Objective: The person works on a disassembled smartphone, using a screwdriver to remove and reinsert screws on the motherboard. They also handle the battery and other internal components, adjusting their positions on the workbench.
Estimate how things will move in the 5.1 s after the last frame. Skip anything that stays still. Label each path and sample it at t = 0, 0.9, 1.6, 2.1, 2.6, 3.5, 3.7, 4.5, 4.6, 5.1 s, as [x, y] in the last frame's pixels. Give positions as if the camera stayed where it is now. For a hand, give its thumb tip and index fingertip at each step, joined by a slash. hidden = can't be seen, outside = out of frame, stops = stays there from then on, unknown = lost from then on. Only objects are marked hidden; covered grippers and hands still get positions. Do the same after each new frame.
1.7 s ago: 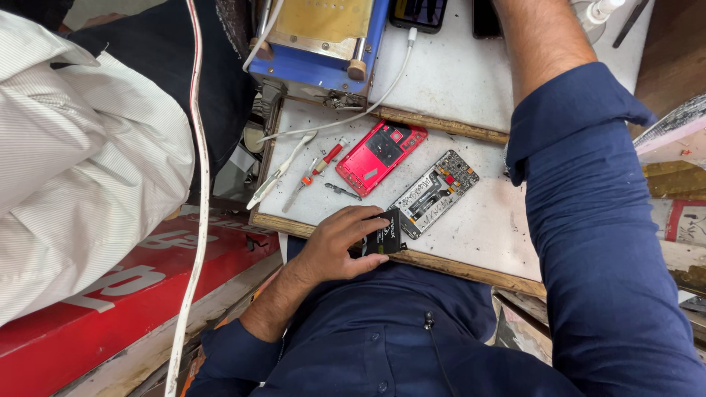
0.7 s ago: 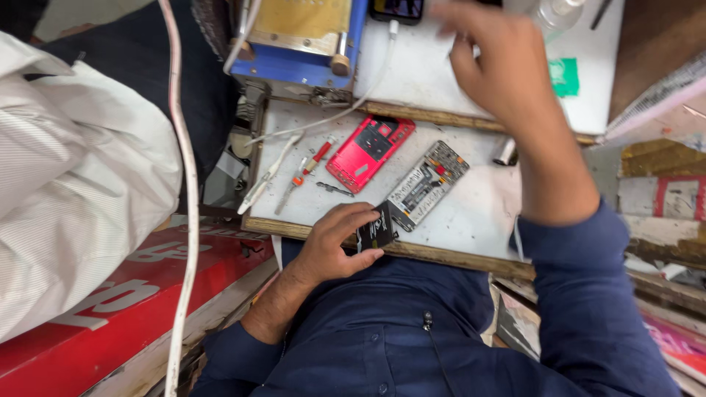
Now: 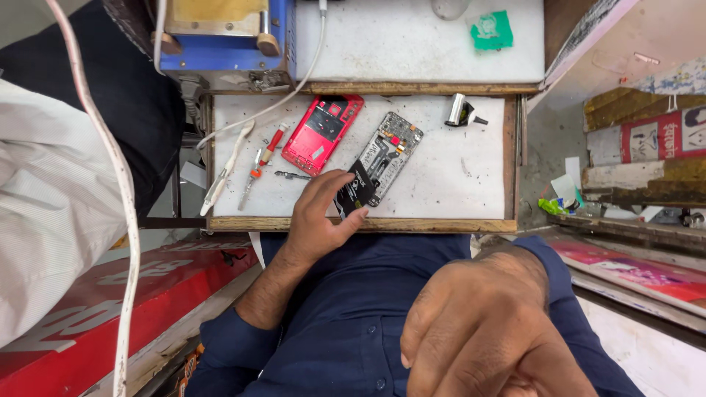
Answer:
black phone battery: [353, 191] [340, 181] [385, 162] [387, 165] [388, 163] [391, 164] stops
left hand: [364, 211]/[349, 175] [353, 195]/[338, 160] [394, 184]/[382, 153] [398, 190]/[385, 157] [402, 192]/[387, 158] [393, 192]/[391, 161] [392, 190]/[389, 162] [394, 184]/[391, 159] [394, 186]/[392, 160] [397, 190]/[395, 163]
right hand: [496, 374]/outside [433, 152]/[424, 139] [430, 153]/[420, 134] [427, 156]/[421, 139] [429, 157]/[421, 143] [431, 169]/[421, 157] [433, 170]/[423, 158] [434, 176]/[420, 160] stops

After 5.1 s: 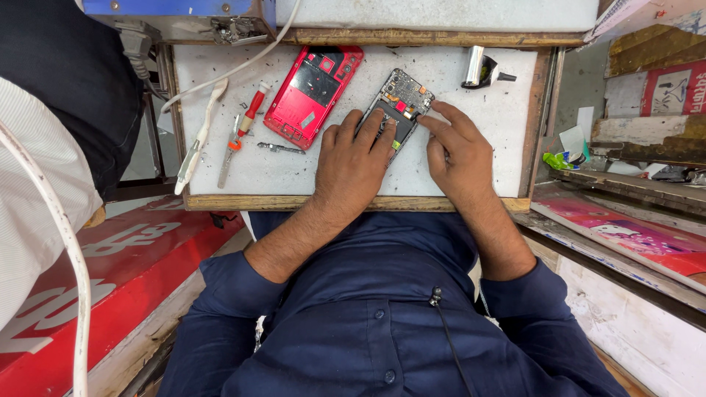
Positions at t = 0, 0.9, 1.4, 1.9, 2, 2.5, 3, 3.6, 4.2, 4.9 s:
left hand: [392, 154]/[390, 122] [390, 149]/[391, 121] [386, 149]/[396, 130] [388, 149]/[396, 127] [387, 150]/[396, 127] [387, 150]/[396, 126] [399, 163]/[398, 128] [397, 165]/[397, 128] [389, 174]/[378, 141] [294, 148]/[291, 133]
right hand: [436, 136]/[421, 119] [436, 140]/[420, 119] [446, 137]/[422, 121] [449, 135]/[428, 115] [449, 136]/[427, 116] [442, 136]/[419, 120] [433, 140]/[418, 122] [428, 137]/[419, 123] [423, 131]/[423, 92] [387, 157]/[391, 108]

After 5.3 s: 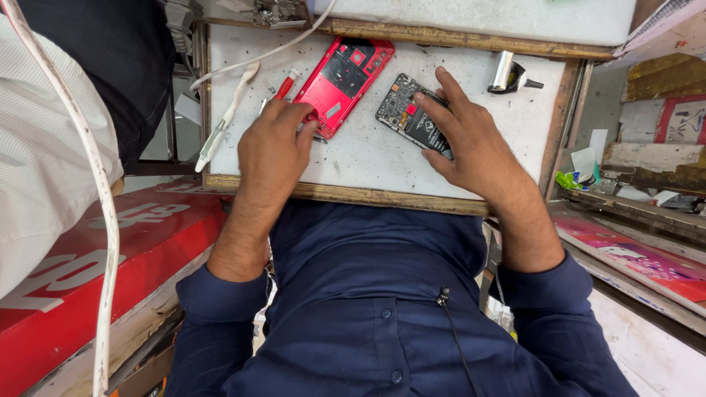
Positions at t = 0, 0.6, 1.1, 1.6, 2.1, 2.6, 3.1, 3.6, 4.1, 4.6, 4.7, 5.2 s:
opened smartphone with exposed motherboard: [424, 121] [427, 124] [425, 125] [426, 131] [428, 132] stops
small black bracket strip: [319, 138] [319, 138] [319, 138] [310, 147] [349, 143] [382, 121] stops
left hand: [315, 125]/[306, 108] [316, 127]/[303, 121] [275, 130]/[272, 117] [303, 147]/[302, 139] [353, 147]/[356, 123] [381, 120]/[384, 96] [384, 116]/[386, 94] [386, 112]/[387, 95] [381, 123]/[384, 103] [369, 133]/[385, 102] [371, 132]/[385, 104] [377, 144]/[382, 130]
right hand: [427, 157]/[420, 97] [433, 156]/[445, 106] [425, 155]/[431, 100] [405, 169]/[402, 127] [397, 149]/[390, 132] [398, 150]/[388, 132] [396, 153]/[389, 135] [396, 155]/[389, 134] [395, 156]/[387, 132] [426, 143]/[425, 111] [428, 142]/[425, 111] [421, 144]/[424, 109]

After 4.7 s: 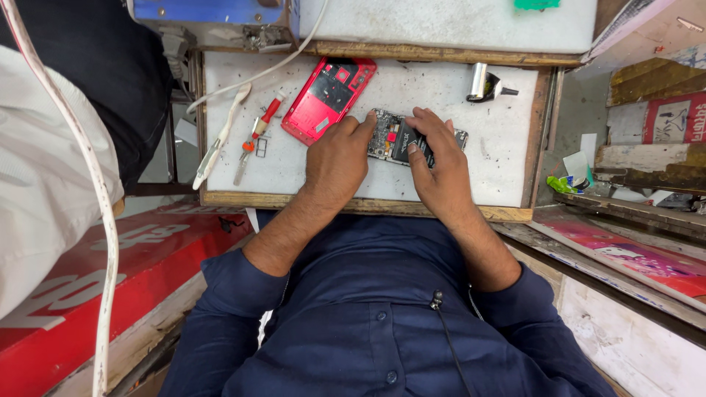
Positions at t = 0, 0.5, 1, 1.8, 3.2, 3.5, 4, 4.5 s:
small black bracket strip: [372, 131] [370, 130] [371, 131] [374, 129] [411, 135] [421, 146] [419, 148] [422, 153]
left hand: [360, 142]/[372, 115] [366, 153]/[370, 139] [365, 153]/[371, 139] [364, 160]/[373, 139] [416, 146]/[405, 125] [414, 157]/[406, 139] [392, 158]/[397, 142] [397, 167]/[402, 148]
right hand: [414, 149]/[409, 120] [408, 151]/[408, 118] [406, 149]/[406, 122] [389, 135]/[388, 98] [438, 131]/[426, 125] [430, 148]/[424, 138] [428, 149]/[426, 138] [413, 158]/[419, 146]

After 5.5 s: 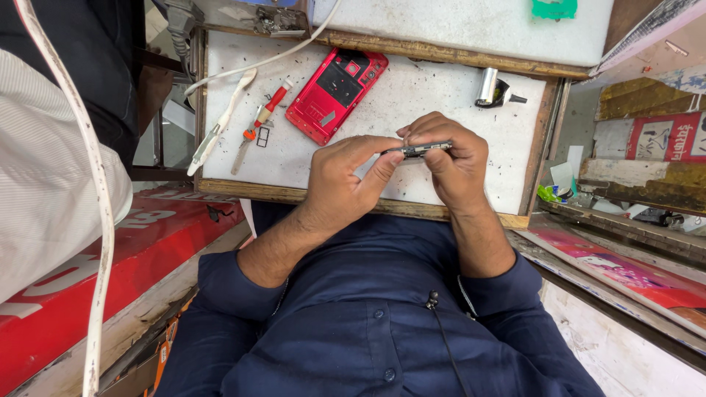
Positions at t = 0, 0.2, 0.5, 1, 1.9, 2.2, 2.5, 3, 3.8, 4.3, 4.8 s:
black phone battery: hidden hidden [419, 161] [429, 152] hidden hidden hidden [428, 139] stops
opened smartphone with exposed motherboard: [417, 150] [415, 152] [414, 147] [417, 141] stops
small black bracket strip: [424, 148] [422, 150] [410, 125] [377, 129] stops
red-handled screwdriver: [268, 109] [268, 109] [268, 109] [268, 109] [268, 109] [268, 109] [268, 109] [259, 97] [230, 101] [276, 102] [282, 102]
left hand: [401, 158]/[399, 145] [399, 156]/[397, 144] [391, 144]/[388, 138] [378, 145]/[371, 154] [380, 152]/[364, 155] [350, 144]/[347, 145] [241, 116]/[235, 109] [264, 118]/[250, 108] [246, 104]/[243, 99] [297, 105]/[241, 64] [301, 106]/[250, 64]
right hand: [426, 156]/[414, 144] [436, 155]/[415, 145] [421, 124]/[407, 122] [382, 119]/[375, 111] [404, 146]/[398, 125] [377, 157]/[373, 130] [379, 152]/[373, 132] [376, 153]/[372, 130] [372, 154]/[373, 126] [372, 157]/[375, 130] [371, 157]/[375, 133]

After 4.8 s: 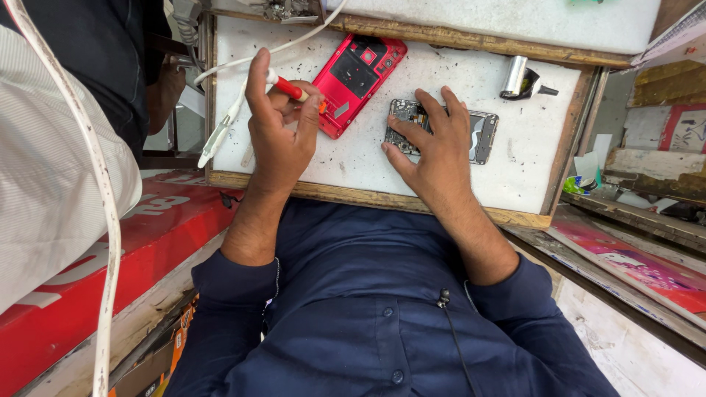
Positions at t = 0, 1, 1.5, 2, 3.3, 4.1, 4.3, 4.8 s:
red-handled screwdriver: [296, 93] [298, 69] [291, 76] [313, 73] [358, 65] [354, 66] [359, 84] [366, 85]
left hand: [315, 96]/[263, 52] [311, 76]/[257, 29] [303, 81]/[260, 36] [329, 77]/[277, 32] [377, 70]/[334, 22] [371, 73]/[330, 25] [375, 91]/[336, 41] [381, 93]/[343, 42]
right hand: [386, 149]/[391, 123] [384, 148]/[390, 122] [385, 148]/[389, 122] [385, 147]/[388, 122] [384, 147]/[388, 121] [382, 149]/[389, 137] stops

